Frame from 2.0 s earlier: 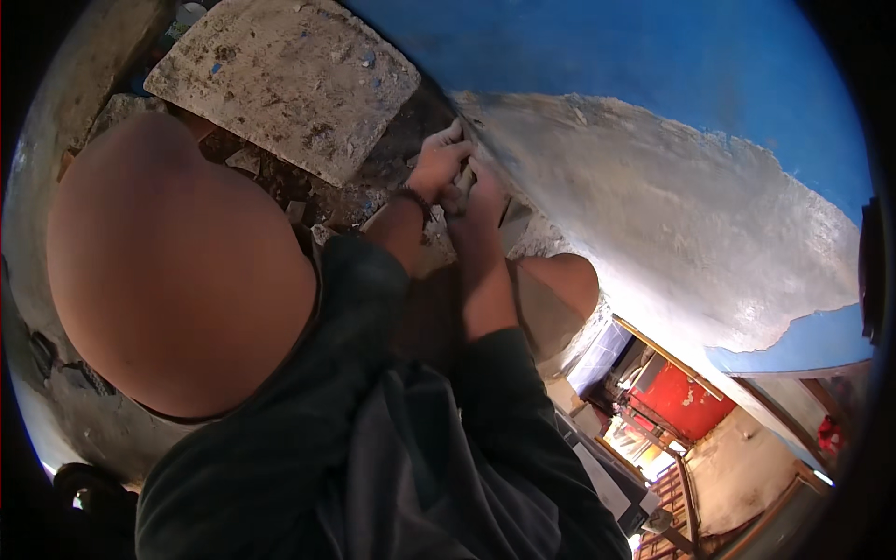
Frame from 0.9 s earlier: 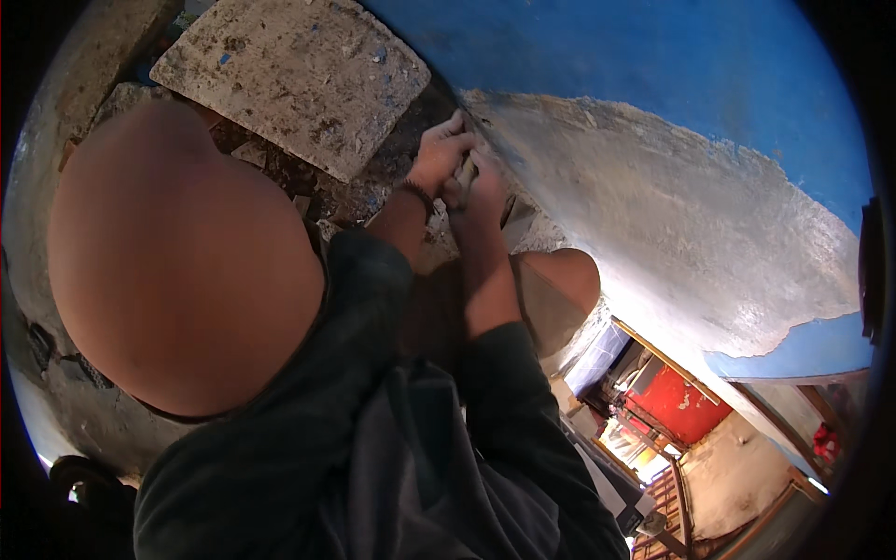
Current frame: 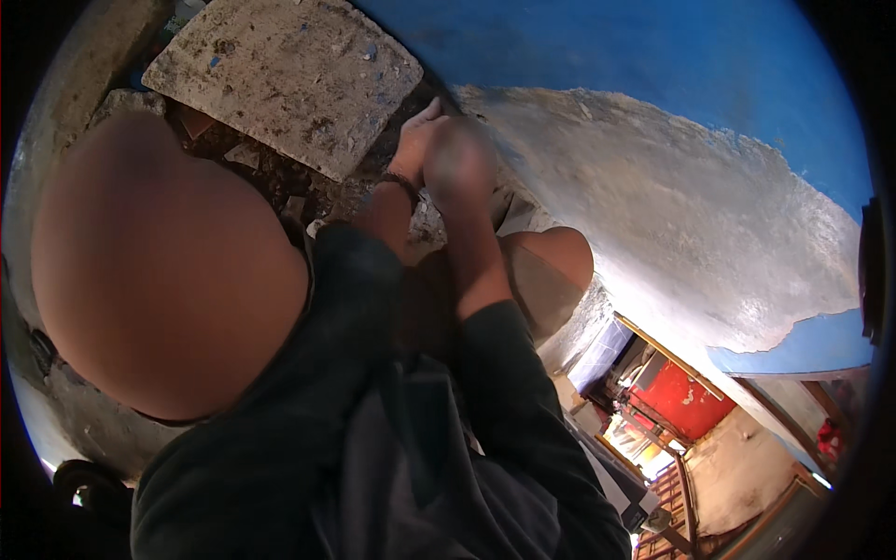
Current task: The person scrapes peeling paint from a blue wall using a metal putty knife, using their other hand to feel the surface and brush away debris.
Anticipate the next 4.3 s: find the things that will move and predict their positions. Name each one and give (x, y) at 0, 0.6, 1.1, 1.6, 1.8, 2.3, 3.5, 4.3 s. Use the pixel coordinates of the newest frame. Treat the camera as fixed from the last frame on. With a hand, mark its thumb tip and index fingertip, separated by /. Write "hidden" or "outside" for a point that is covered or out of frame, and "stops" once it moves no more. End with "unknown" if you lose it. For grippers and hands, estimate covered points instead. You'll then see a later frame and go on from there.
metal putty knife with wooden handle: (456, 146) (453, 143) (470, 154) (468, 176) (497, 178) (539, 177) (613, 234) (673, 263)
left hand: (448, 120)/(439, 97) (451, 126)/(442, 104) (469, 135)/(458, 113) (476, 131)/(479, 130) (510, 146)/(505, 145) (559, 149)/(554, 133) (640, 153)/(651, 114) (717, 239)/(682, 212)
right hand: (460, 132)/(448, 141) (462, 135)/(450, 140) (476, 149)/(466, 156) (465, 178)/(452, 179) (502, 196)/(500, 185) (554, 205)/(562, 171) (594, 262)/(594, 234) (658, 289)/(657, 262)

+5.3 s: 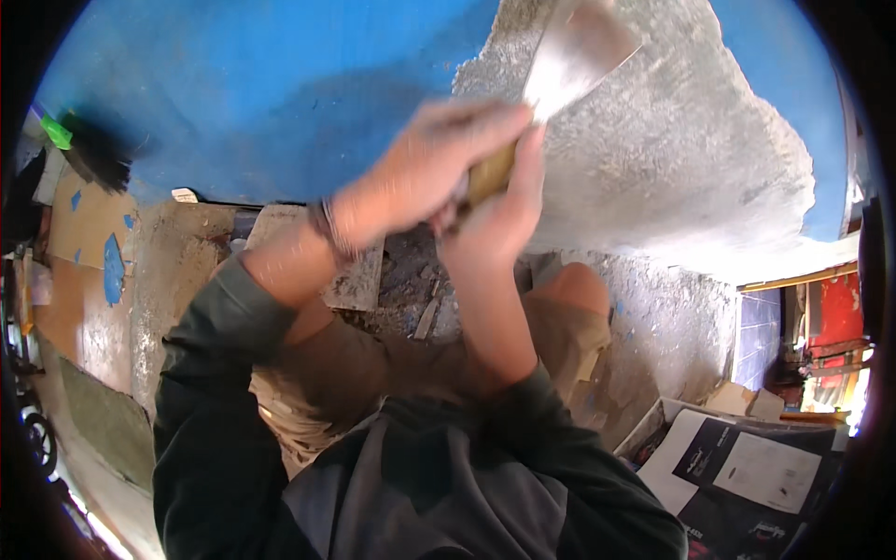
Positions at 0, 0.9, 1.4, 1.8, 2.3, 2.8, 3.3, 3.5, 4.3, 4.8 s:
metal putty knife with wooden handle: (539, 106) (500, 132) (539, 49) (465, 103) (460, 184) (449, 188) (456, 183) (456, 180) (459, 163) (441, 178)
left hand: (524, 114)/(530, 136) (528, 121)/(520, 141) outside/(554, 39) (477, 93)/(455, 138) (464, 168)/(473, 187) (449, 166)/(450, 192) (461, 155)/(472, 180) (454, 155)/(467, 181) (455, 138)/(473, 157) (437, 150)/(453, 171)
right hand: (544, 135)/(485, 144) (509, 154)/(463, 153) (629, 34)/(524, 29) (483, 137)/(426, 173) (459, 210)/(431, 214) (443, 217)/(422, 205) (445, 215)/(433, 200) (436, 220)/(420, 209) (443, 208)/(429, 191) (436, 218)/(411, 211)

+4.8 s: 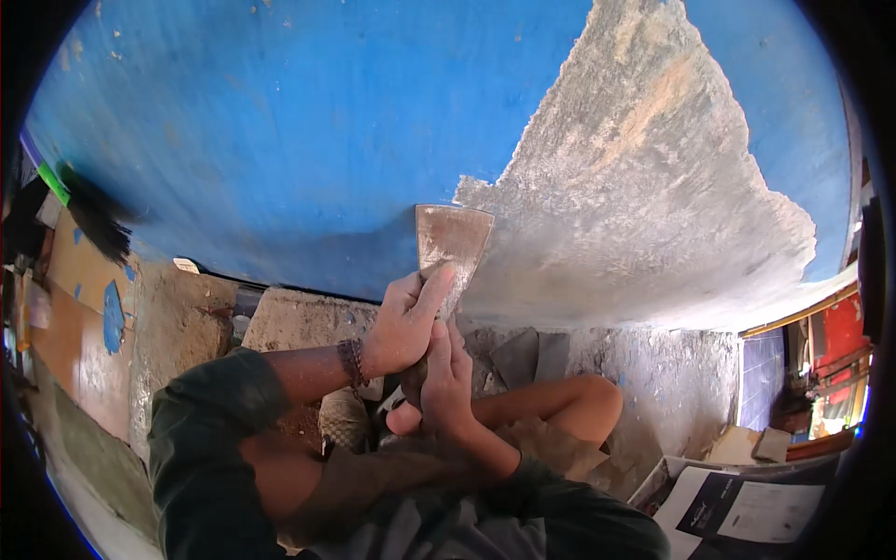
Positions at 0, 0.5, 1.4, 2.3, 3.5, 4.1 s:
metal putty knife with wooden handle: (447, 290) (439, 294) (453, 285) (457, 272) (458, 265) (487, 228)
left hand: (444, 265)/(460, 282) (441, 271)/(446, 287) (458, 259)/(463, 276) (465, 244)/(476, 267) (472, 226)/(473, 258) (513, 174)/(497, 215)
right hand: (442, 330)/(416, 320) (429, 324)/(410, 314) (444, 316)/(429, 298) (449, 310)/(432, 318) (463, 293)/(429, 321) (490, 269)/(439, 309)

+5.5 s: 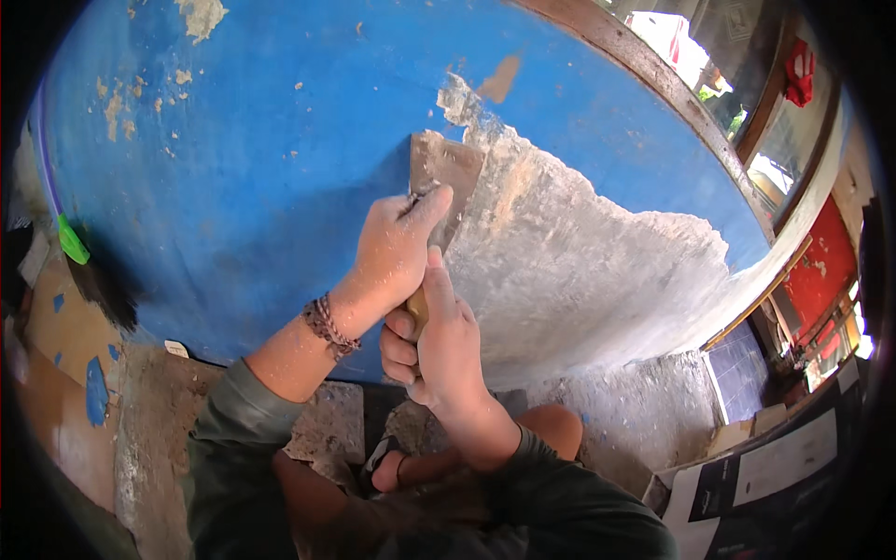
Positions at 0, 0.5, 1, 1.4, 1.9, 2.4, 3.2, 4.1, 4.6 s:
metal putty knife with wooden handle: (435, 231) (449, 238) (450, 235) (453, 223) (464, 205) (417, 358) (432, 329) (435, 307) (431, 320)
left hand: (448, 192)/(431, 239) (457, 196)/(437, 237) (465, 186)/(453, 220) (473, 178)/(460, 214) (478, 169)/(466, 208) (419, 332)/(423, 354) (434, 321)/(445, 332) (431, 290)/(437, 329) (441, 294)/(439, 335)
right hand: (444, 255)/(409, 298) (448, 259)/(414, 299) (452, 249)/(418, 287) (457, 243)/(419, 282) (471, 233)/(431, 273) (424, 373)/(408, 393) (431, 353)/(404, 374) (427, 342)/(401, 355) (438, 340)/(410, 371)

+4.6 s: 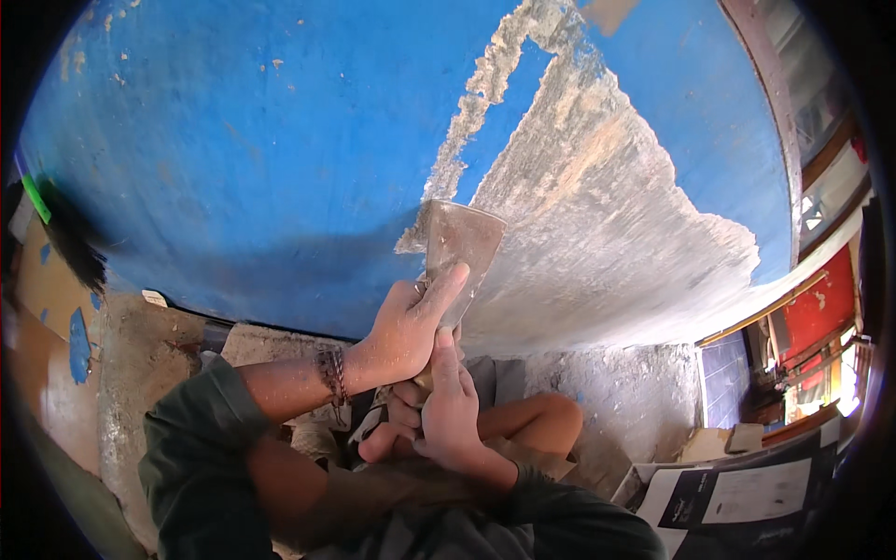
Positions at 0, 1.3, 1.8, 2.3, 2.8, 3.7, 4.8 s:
metal putty knife with wooden handle: (449, 301) (461, 282) (436, 325) (454, 306) (447, 320) (460, 309) (466, 309)
left hand: (469, 271)/(456, 318) (484, 229)/(471, 284) (441, 283)/(450, 325) (460, 272)/(466, 323) (462, 276)/(469, 314) (472, 266)/(476, 316) (484, 274)/(477, 319)
right hand: (456, 327)/(417, 362) (463, 304)/(416, 344) (430, 346)/(406, 357) (453, 334)/(426, 329) (450, 337)/(425, 345) (450, 334)/(424, 327) (454, 340)/(425, 330)

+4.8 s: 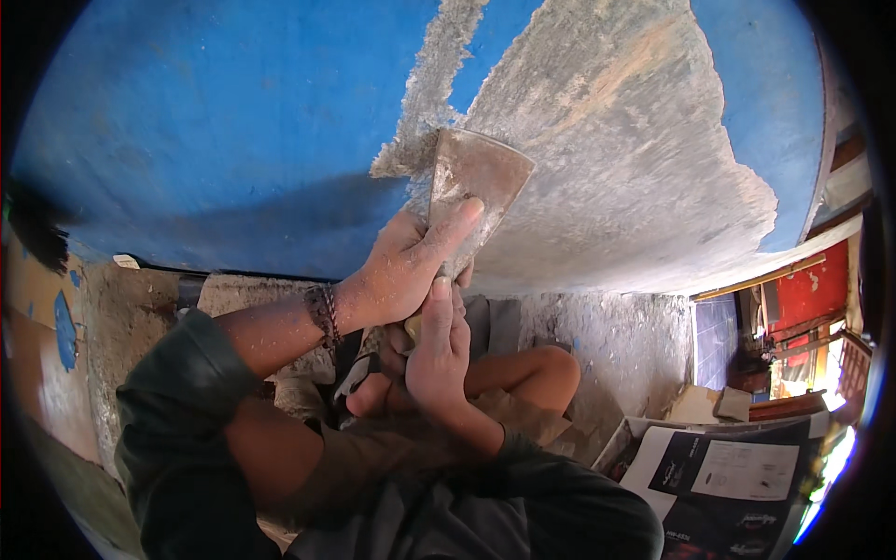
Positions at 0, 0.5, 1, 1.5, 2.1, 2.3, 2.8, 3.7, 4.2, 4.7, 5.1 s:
metal putty knife with wooden handle: (454, 248) (459, 233) (448, 238) (460, 249) (476, 227) (465, 246) (464, 239) (467, 236) (476, 226) (476, 211) (469, 211)
left hand: (475, 204)/(467, 260) (470, 198)/(463, 252) (471, 191)/(464, 248) (480, 202)/(479, 259) (488, 162)/(465, 224) (470, 187)/(447, 233) (477, 175)/(460, 223) (486, 168)/(456, 235) (495, 166)/(464, 232) (494, 146)/(477, 199) (486, 151)/(465, 198)
right hand: (439, 284)/(405, 273) (436, 269)/(404, 278) (432, 265)/(397, 270) (482, 278)/(414, 307) (498, 258)/(432, 301) (481, 268)/(422, 319) (490, 258)/(423, 304) (496, 256)/(426, 300) (497, 254)/(429, 297) (501, 241)/(426, 290) (494, 241)/(427, 299)

